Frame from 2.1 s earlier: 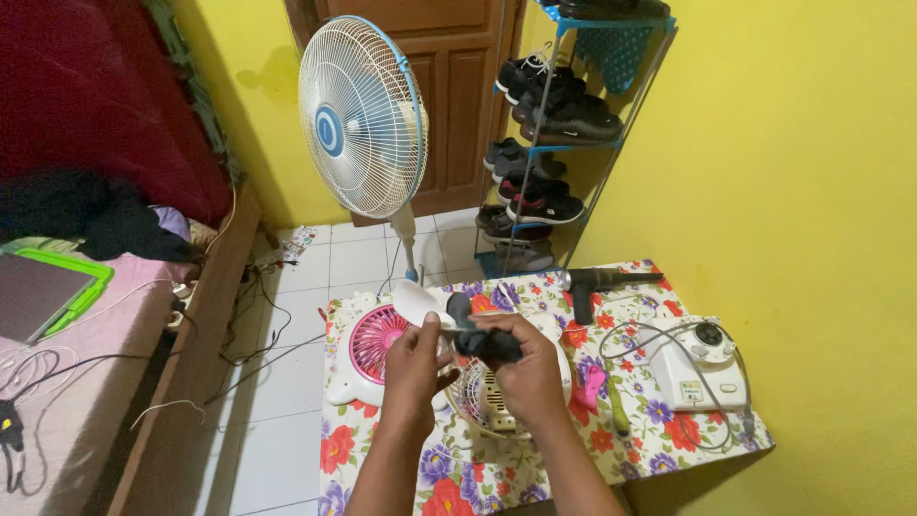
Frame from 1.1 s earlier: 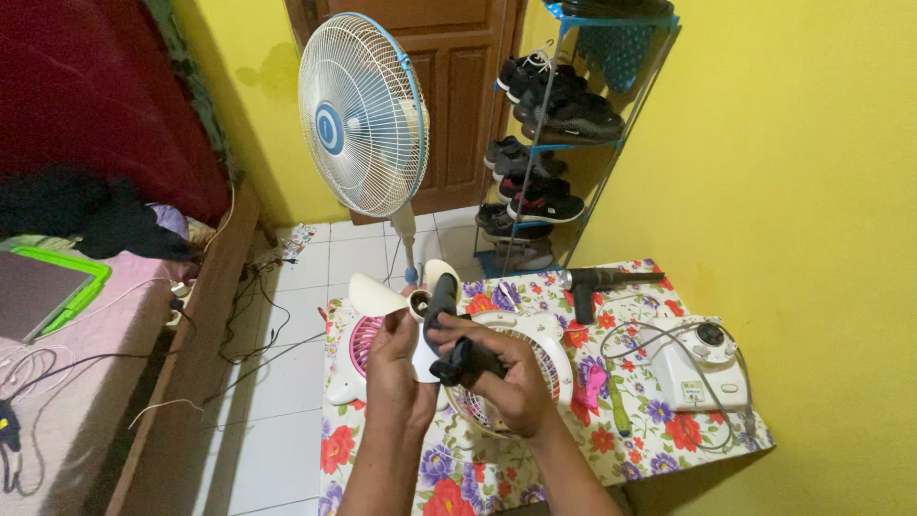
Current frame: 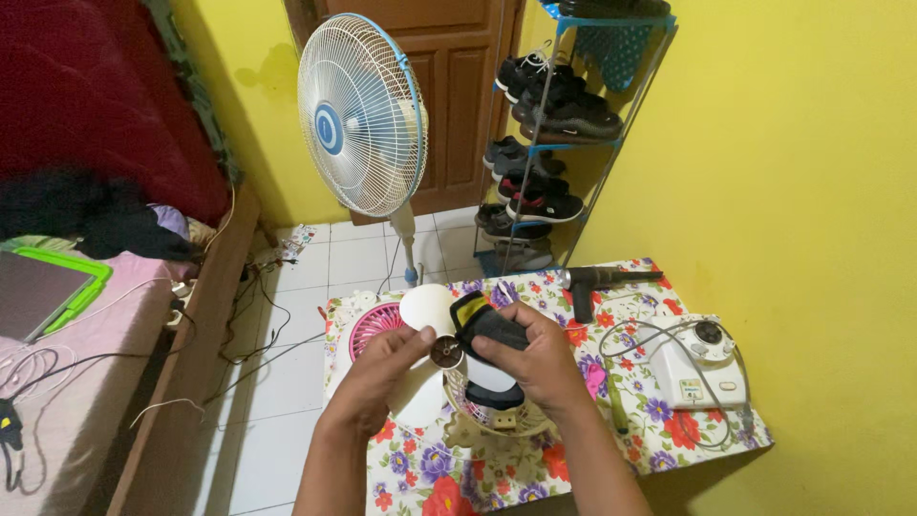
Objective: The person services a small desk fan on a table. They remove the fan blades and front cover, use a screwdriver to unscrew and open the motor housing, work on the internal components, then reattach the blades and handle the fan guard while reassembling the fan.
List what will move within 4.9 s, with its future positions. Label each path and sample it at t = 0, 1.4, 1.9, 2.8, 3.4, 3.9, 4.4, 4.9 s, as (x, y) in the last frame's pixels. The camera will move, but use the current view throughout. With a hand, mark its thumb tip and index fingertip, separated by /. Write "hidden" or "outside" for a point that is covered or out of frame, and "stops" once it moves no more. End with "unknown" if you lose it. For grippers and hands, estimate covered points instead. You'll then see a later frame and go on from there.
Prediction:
white three-blade fan propeller: (446, 351) (447, 332) (448, 336) (448, 328) (446, 315) (455, 325) (450, 323) (459, 338)
dark grey and yellow cloth: (490, 341) (483, 313) (510, 311) (503, 311) (489, 322) (507, 341) (500, 319) (518, 308)
left hand: (431, 329)/(448, 346) (442, 325)/(456, 321) (437, 325)/(453, 321) (434, 320)/(453, 322) (440, 313)/(457, 316) (447, 316)/(468, 323) (439, 319)/(459, 318) (452, 328)/(465, 333)
right hand: (477, 344)/(485, 332) (470, 321)/(479, 309) (500, 316)/(507, 310) (487, 311)/(495, 304) (478, 323)/(477, 312) (505, 317)/(507, 317) (488, 318)/(494, 308) (500, 311)/(505, 297)

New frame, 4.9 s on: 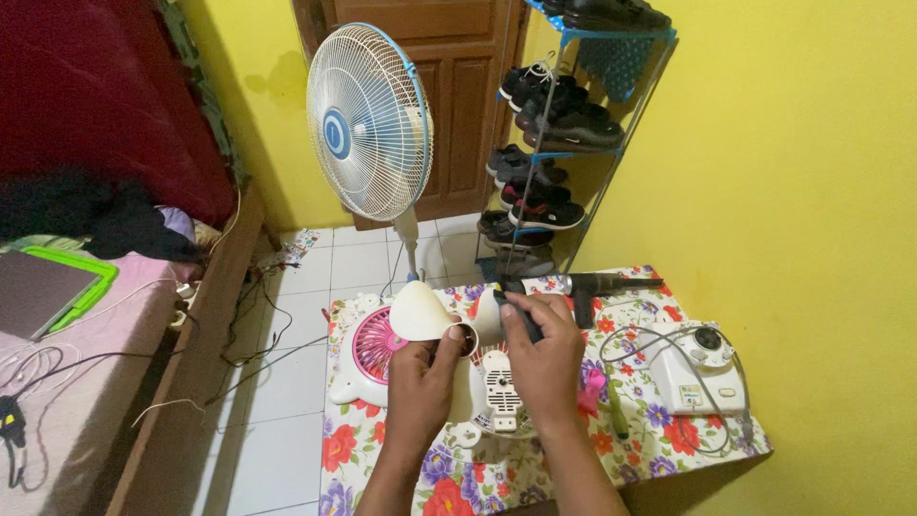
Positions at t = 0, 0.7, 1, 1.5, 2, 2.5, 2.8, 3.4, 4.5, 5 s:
white three-blade fan propeller: (460, 340) (465, 342) (465, 347) (456, 296) (427, 317) (437, 326) (442, 324) (444, 324) (435, 321) (455, 333)
dark grey and yellow cloth: (519, 311) (517, 311) (520, 327) (499, 357) (508, 317) (488, 317) (468, 315) (499, 298) (461, 328) (509, 308)
left hand: (454, 330)/(466, 335) (460, 331)/(469, 346) (459, 333)/(467, 355) (411, 314)/(434, 295) (424, 318)/(447, 332) (416, 319)/(439, 353) (418, 315)/(449, 337) (421, 312)/(449, 336) (414, 314)/(431, 345) (436, 322)/(453, 338)
right hand: (501, 313)/(506, 300) (503, 316)/(507, 303) (512, 313)/(514, 302) (510, 314)/(503, 311) (511, 296)/(518, 283) (485, 331)/(480, 307) (474, 343)/(465, 316) (507, 328)/(489, 302) (473, 341)/(461, 326) (504, 320)/(499, 293)

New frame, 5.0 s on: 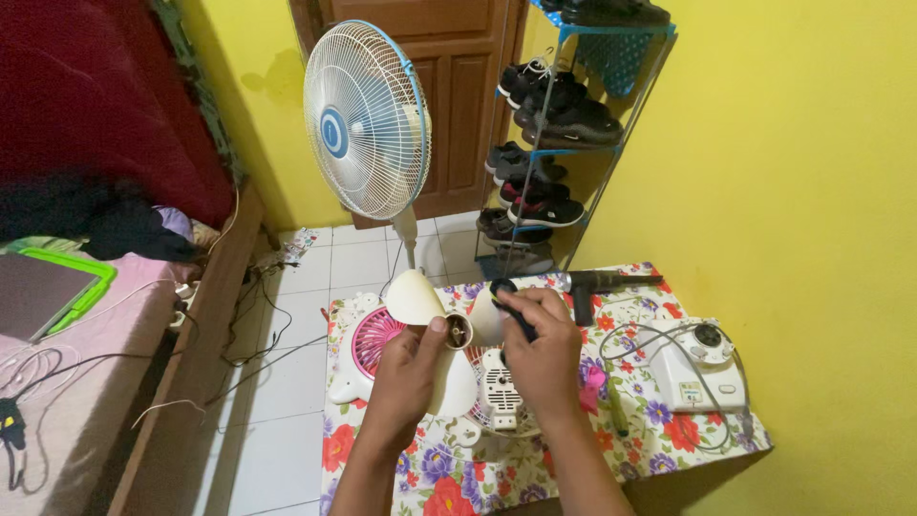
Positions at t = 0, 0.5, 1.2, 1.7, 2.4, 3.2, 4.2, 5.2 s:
white three-blade fan propeller: (456, 331) (443, 314) (437, 316) (434, 311) (435, 327) (445, 315) (535, 302) (546, 270)
dark grey and yellow cloth: (510, 305) (465, 329) (491, 300) (460, 370) (506, 354) (492, 301) (570, 284) (592, 268)
left hand: (437, 320)/(454, 336) (434, 316)/(446, 315) (428, 317)/(434, 306) (424, 313)/(429, 301) (376, 309)/(416, 326) (430, 310)/(462, 319) (521, 292)/(530, 324) (531, 266)/(553, 280)
right hand: (505, 317)/(500, 291) (469, 348)/(461, 327) (496, 321)/(474, 303) (460, 347)/(448, 328) (497, 332)/(494, 314) (499, 322)/(490, 294) (585, 311)/(567, 277) (590, 304)/(582, 266)

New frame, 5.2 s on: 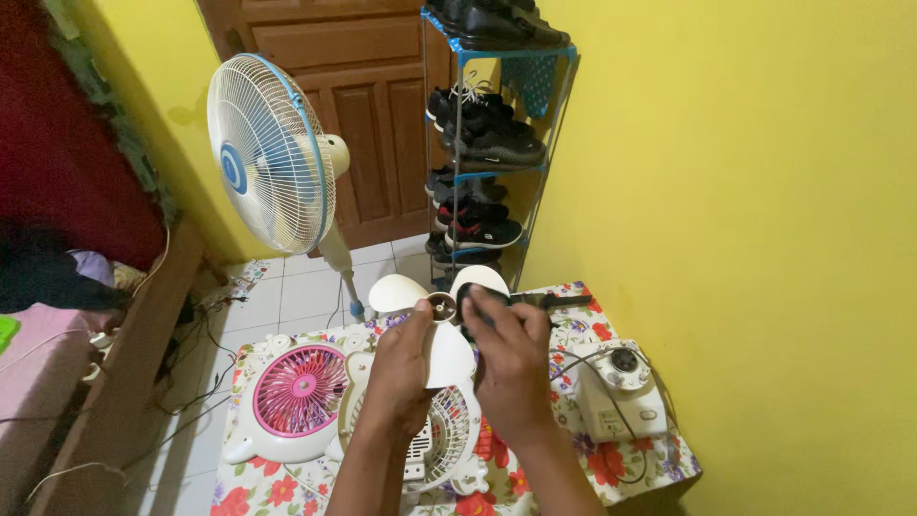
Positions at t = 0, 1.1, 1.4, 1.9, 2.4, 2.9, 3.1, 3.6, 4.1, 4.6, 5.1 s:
white three-blade fan propeller: (440, 307) (446, 326) (436, 338) (451, 357) (462, 362) (462, 370) (467, 374) (471, 374) (445, 345) stops
dark grey and yellow cloth: (479, 304) (486, 320) (538, 333) (491, 346) (528, 331) (521, 335) (514, 338) (528, 332) (515, 340) stops
left hand: (422, 304)/(449, 317) (427, 324)/(458, 341) (422, 335)/(443, 356) (446, 349)/(460, 380) (449, 356)/(461, 387) (453, 363)/(460, 396) (459, 371)/(453, 404) (462, 371)/(457, 397) (422, 348)/(452, 367) (438, 343)/(476, 370) (434, 340)/(467, 357)
right hand: (480, 342)/(466, 303) (491, 368)/(476, 317) (550, 317)/(553, 297) (475, 358)/(499, 312) (517, 335)/(519, 304) (502, 343)/(503, 325) (496, 338)/(499, 331) (518, 324)/(513, 328) (486, 348)/(497, 325) (483, 353)/(504, 326) (485, 356)/(497, 324)

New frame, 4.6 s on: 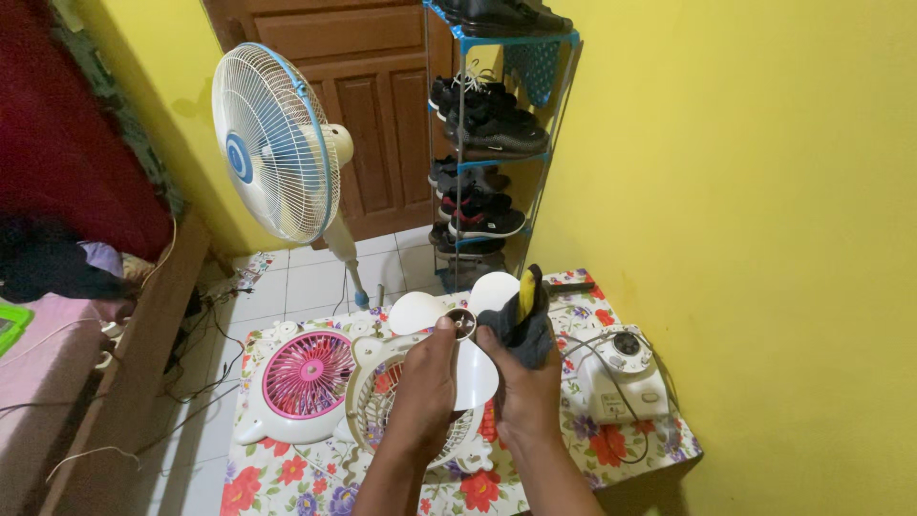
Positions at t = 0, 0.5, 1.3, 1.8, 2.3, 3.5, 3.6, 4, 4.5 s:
white three-blade fan propeller: (458, 324) (453, 327) (483, 352) (472, 342) (498, 329) (542, 417) (541, 413) (547, 412) (555, 409)
dark grey and yellow cloth: (520, 321) (516, 323) (559, 314) (549, 319) (617, 368) (592, 415) (590, 408) (541, 388) (458, 397)
left hand: (442, 324)/(480, 351) (439, 322)/(471, 339) (479, 348)/(475, 390) (463, 340)/(459, 378) (481, 332)/(496, 359) (542, 416)/(528, 431) (536, 404)/(525, 410) (457, 361)/(456, 362) (345, 371)/(337, 367)
right hand: (487, 335)/(507, 309) (489, 337)/(500, 307) (534, 310)/(534, 304) (529, 318)/(529, 307) (595, 361)/(604, 352) (581, 406)/(580, 407) (580, 395)/(575, 396) (546, 380)/(535, 380) (456, 385)/(454, 384)

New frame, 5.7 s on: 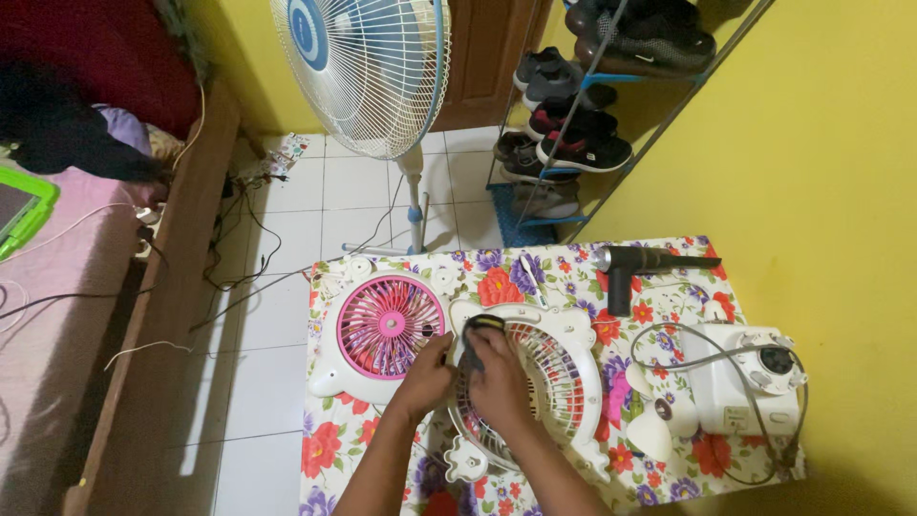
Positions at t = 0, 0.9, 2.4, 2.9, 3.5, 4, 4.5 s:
dark grey and yellow cloth: (479, 340) (459, 336) (462, 337) (462, 379) (459, 390) (456, 381) (499, 320)
left hand: (453, 371)/(465, 339) (451, 371)/(456, 349) (455, 365)/(462, 345) (442, 354)/(461, 341) (428, 339)/(454, 327) (429, 338)/(453, 327) (455, 366)/(456, 320)
right hand: (481, 370)/(471, 330) (462, 363)/(450, 319) (463, 352)/(464, 298) (466, 394)/(457, 357) (466, 407)/(444, 358) (462, 399)/(442, 350) (466, 353)/(500, 301)

